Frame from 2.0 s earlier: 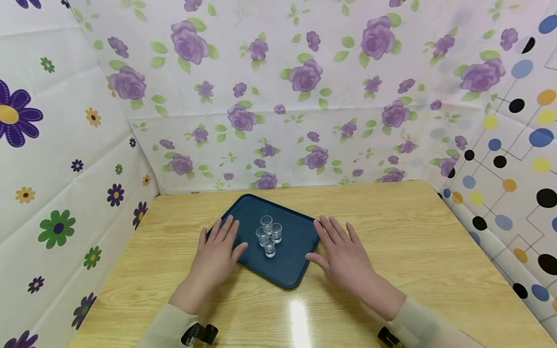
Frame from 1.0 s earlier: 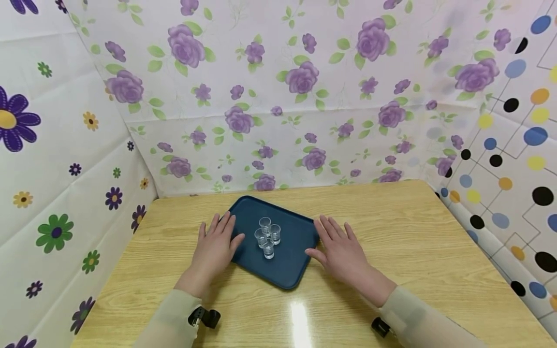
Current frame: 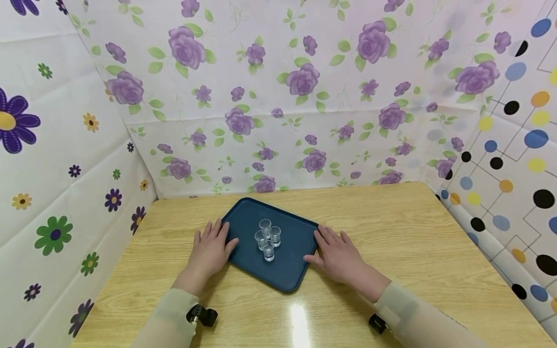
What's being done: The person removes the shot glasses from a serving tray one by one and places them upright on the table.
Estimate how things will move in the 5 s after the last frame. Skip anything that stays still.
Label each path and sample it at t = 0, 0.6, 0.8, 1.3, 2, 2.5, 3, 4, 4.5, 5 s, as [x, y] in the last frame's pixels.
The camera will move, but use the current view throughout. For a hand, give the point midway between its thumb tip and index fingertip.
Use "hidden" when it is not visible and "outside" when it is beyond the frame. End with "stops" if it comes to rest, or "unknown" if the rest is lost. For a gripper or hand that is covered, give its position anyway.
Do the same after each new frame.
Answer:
dark blue serving tray: [265, 244] [267, 243] [270, 243] [274, 242] [278, 242] [281, 241] [284, 239] [287, 238] stops
left hand: [231, 230] [232, 236] [233, 238] [237, 242] [240, 247] [243, 248] [246, 252] [250, 257] [252, 254] [242, 240]

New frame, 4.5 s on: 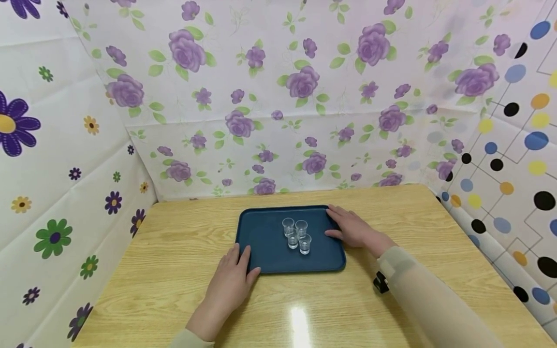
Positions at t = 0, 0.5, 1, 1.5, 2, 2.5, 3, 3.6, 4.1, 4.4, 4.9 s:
clear shot glass: [305, 245] [305, 245] [305, 245] [305, 245] [305, 245] [305, 245] [304, 245] [308, 246] [324, 236] [336, 229] [352, 221]
left hand: [252, 256] [242, 242] [238, 239] stops

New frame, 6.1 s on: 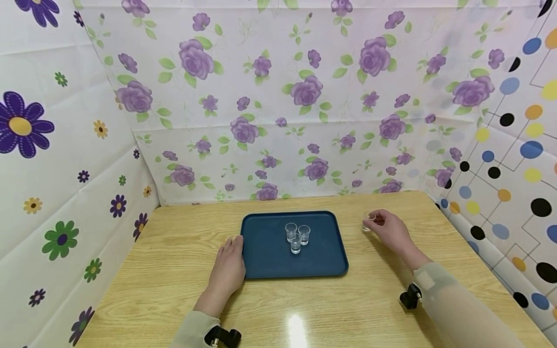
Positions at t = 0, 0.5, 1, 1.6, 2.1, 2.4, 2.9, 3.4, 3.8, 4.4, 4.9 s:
clear shot glass: [304, 235] [304, 235] [304, 235] [304, 235] [304, 235] [304, 235] [303, 236] [307, 235] [321, 232] [350, 231] [373, 230]
right hand: [361, 218] [362, 212] [348, 209] [313, 225] [303, 228] [299, 229] [296, 232] [300, 231] [313, 229] [341, 227] [365, 225]

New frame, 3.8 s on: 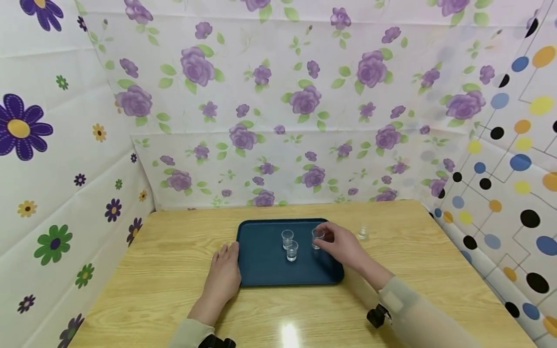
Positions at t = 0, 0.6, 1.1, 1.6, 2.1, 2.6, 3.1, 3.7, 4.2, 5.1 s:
clear shot glass: [318, 239] [346, 238] [370, 237] [383, 237] [381, 232] stops
right hand: [310, 235] [338, 233] [362, 232] [374, 231] [374, 226] [371, 222] [372, 218] [351, 216] [327, 222] [298, 234]

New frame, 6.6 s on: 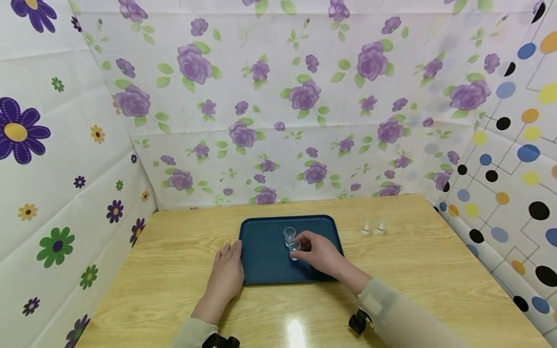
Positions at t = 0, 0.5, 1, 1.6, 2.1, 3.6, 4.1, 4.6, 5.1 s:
clear shot glass: [295, 250] [304, 248] [328, 242] [356, 238] [372, 238] [374, 242] stops
right hand: [289, 247] [299, 244] [321, 239] [348, 233] [364, 233] [369, 229] [355, 220] [331, 221] [312, 228]

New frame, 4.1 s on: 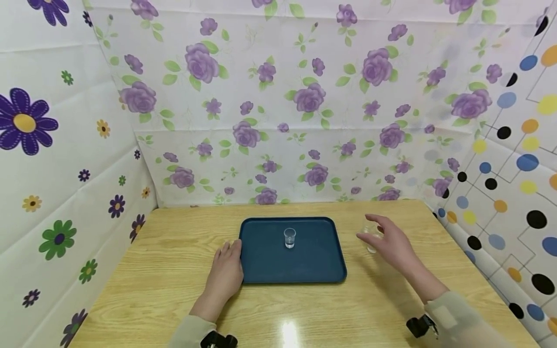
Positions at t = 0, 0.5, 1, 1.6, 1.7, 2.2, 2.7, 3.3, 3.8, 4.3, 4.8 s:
clear shot glass: [290, 238] [290, 238] [290, 238] [290, 238] [290, 238] [290, 238] [290, 237] [290, 238] [293, 238] [307, 237] [322, 237]
right hand: [356, 222] [332, 223] [313, 229] [299, 230] [297, 229] [290, 229] [287, 232] [285, 236] [288, 235] [301, 236] [316, 235]

